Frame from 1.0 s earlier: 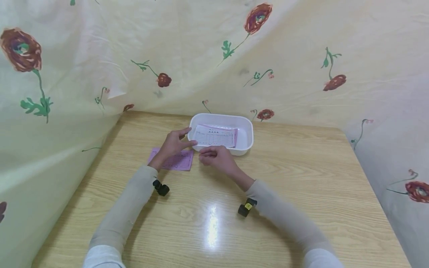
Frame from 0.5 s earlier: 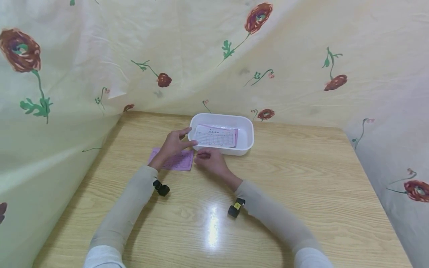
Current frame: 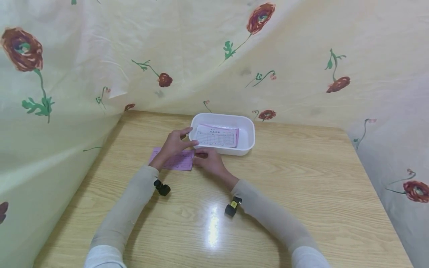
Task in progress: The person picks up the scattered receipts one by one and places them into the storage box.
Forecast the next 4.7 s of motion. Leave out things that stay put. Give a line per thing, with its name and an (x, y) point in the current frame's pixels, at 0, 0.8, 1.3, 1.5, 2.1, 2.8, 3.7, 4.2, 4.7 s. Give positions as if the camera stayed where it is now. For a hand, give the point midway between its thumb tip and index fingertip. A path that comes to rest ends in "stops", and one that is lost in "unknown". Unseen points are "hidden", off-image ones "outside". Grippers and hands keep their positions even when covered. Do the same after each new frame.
pink paper receipt: (173, 160) (172, 161) (177, 170) (178, 171) (189, 174) (210, 162) (220, 124) (218, 122) (216, 132)
right hand: (200, 157) (196, 157) (201, 161) (201, 161) (214, 162) (235, 151) (248, 120) (245, 119) (239, 126)

